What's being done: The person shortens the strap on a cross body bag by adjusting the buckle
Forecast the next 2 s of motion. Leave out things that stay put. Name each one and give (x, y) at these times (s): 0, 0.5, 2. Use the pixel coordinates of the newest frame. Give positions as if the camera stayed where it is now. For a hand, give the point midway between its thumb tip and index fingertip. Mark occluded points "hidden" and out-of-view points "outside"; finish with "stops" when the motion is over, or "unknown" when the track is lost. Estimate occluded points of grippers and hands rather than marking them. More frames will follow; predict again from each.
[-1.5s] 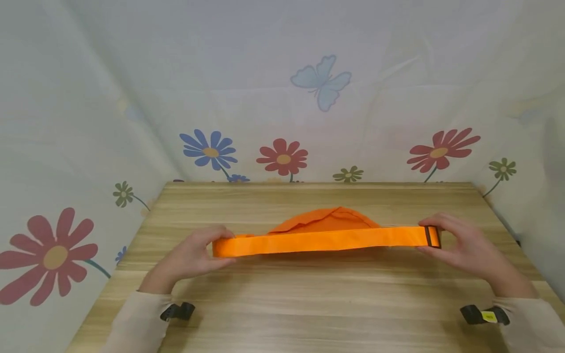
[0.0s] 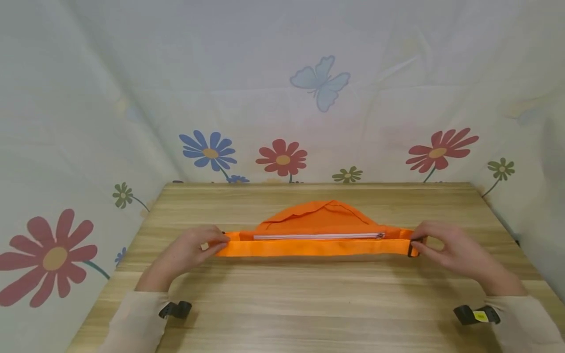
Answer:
left hand: (224, 245) (228, 252) (236, 263)
right hand: (402, 245) (399, 251) (394, 259)

